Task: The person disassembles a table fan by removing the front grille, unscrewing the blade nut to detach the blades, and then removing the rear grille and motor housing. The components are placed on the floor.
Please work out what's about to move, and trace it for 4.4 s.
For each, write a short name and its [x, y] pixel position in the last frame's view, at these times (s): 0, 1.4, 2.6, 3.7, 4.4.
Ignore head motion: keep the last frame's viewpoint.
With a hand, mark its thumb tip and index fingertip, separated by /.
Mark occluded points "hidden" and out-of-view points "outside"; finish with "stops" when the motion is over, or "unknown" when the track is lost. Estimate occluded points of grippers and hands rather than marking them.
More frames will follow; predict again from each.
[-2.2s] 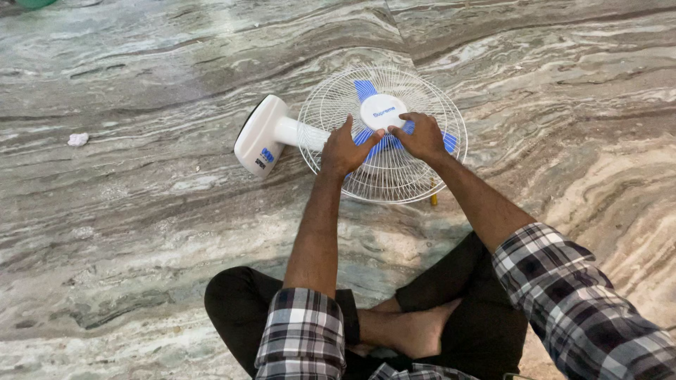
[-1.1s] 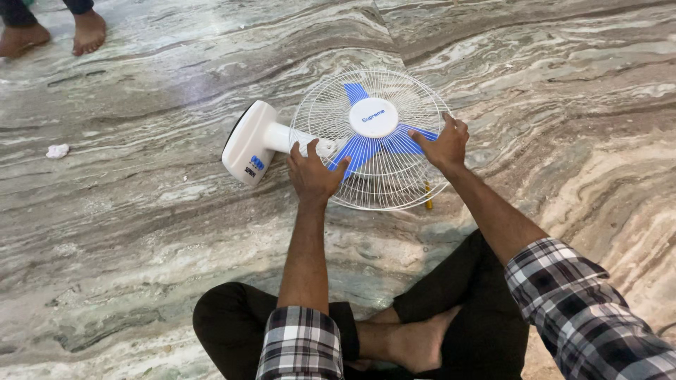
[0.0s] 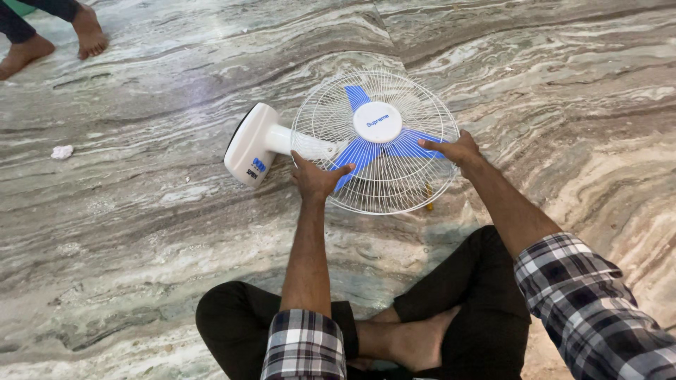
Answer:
left hand: [353, 166]/[289, 152] [358, 167]/[293, 147] [357, 163]/[294, 148] [355, 172]/[298, 142] [343, 180]/[288, 156]
right hand: [422, 144]/[464, 134] [427, 143]/[468, 128] [427, 142]/[470, 131] [437, 141]/[467, 123] [424, 140]/[458, 118]

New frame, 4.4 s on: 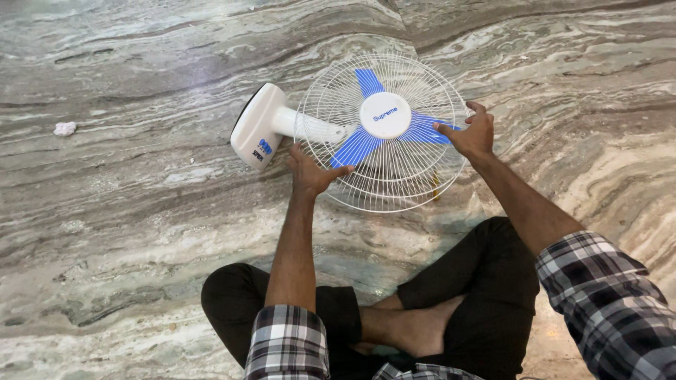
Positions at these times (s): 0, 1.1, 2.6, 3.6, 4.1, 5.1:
white front fan grille with logo cap: [384, 118] [360, 125] [259, 135] [178, 152] [137, 175] [178, 206]
left hand: [351, 168]/[295, 142] [326, 177]/[271, 158] [211, 172]/[190, 185] [172, 169]/[170, 164] [121, 159]/[96, 170] [124, 240]/[131, 279]
right hand: [435, 128]/[472, 105] [429, 124]/[458, 115] [339, 122]/[345, 115] [198, 175]/[201, 159] [206, 221]/[205, 200] [266, 224]/[269, 200]

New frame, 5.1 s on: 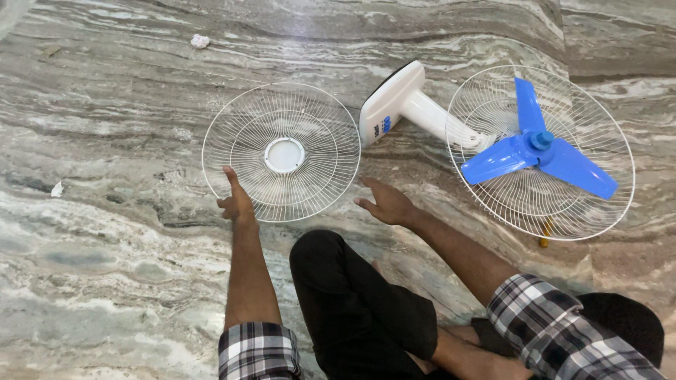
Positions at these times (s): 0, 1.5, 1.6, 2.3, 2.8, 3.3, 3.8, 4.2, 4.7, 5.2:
white table fan body with rear grille: [454, 130] [454, 130] [454, 130] [446, 130] [444, 127] [433, 125] [438, 129] stops
blue three-blade fan propeller: [537, 148] [537, 148] [537, 148] [525, 151] [512, 162] [505, 163] [504, 160] stops
blue blade nut: [543, 139] [543, 139] [543, 139] [543, 139] [543, 139] [543, 139] [526, 148] stops
left hand: [229, 169]/[217, 205] [470, 191]/[455, 150] [465, 193]/[448, 149] [440, 198]/[431, 156] [406, 194]/[415, 149] [425, 195]/[433, 148] [484, 185]/[477, 145] [483, 188]/[479, 147] [479, 185]/[475, 146] [471, 185]/[475, 147]
right hand: [358, 201]/[365, 179] [548, 187]/[564, 173] [547, 195]/[573, 175] [568, 218]/[599, 189] [558, 244]/[560, 221] [515, 179]/[523, 165] [487, 162]/[503, 156] [491, 168]/[498, 152] [486, 162]/[503, 147] [495, 164]/[500, 151]

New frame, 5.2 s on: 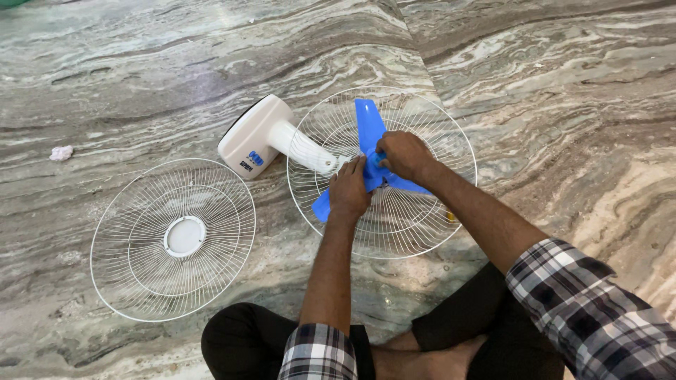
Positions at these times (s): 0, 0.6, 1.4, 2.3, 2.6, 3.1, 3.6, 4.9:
left hand: [373, 191]/[362, 156] [377, 206]/[362, 160] stops
right hand: [383, 165]/[382, 153] [383, 166]/[388, 158] [387, 172]/[380, 160] [388, 168]/[383, 158] [385, 149]/[385, 145] [383, 160]/[388, 154] [381, 161]/[382, 151] [390, 172]/[383, 147]

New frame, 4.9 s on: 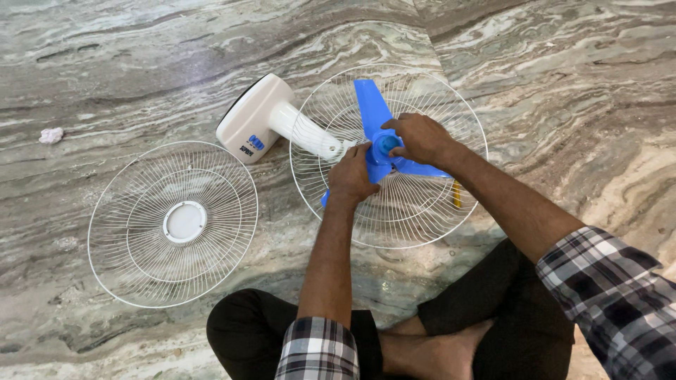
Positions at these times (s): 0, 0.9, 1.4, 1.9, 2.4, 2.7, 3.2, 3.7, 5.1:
right hand: [393, 156]/[386, 130] [402, 156]/[392, 137] [405, 154]/[388, 132] [413, 145]/[400, 135] [414, 146]/[403, 141] [411, 152]/[392, 136] [409, 158]/[395, 133] [409, 151]/[400, 135] [407, 152]/[393, 134]

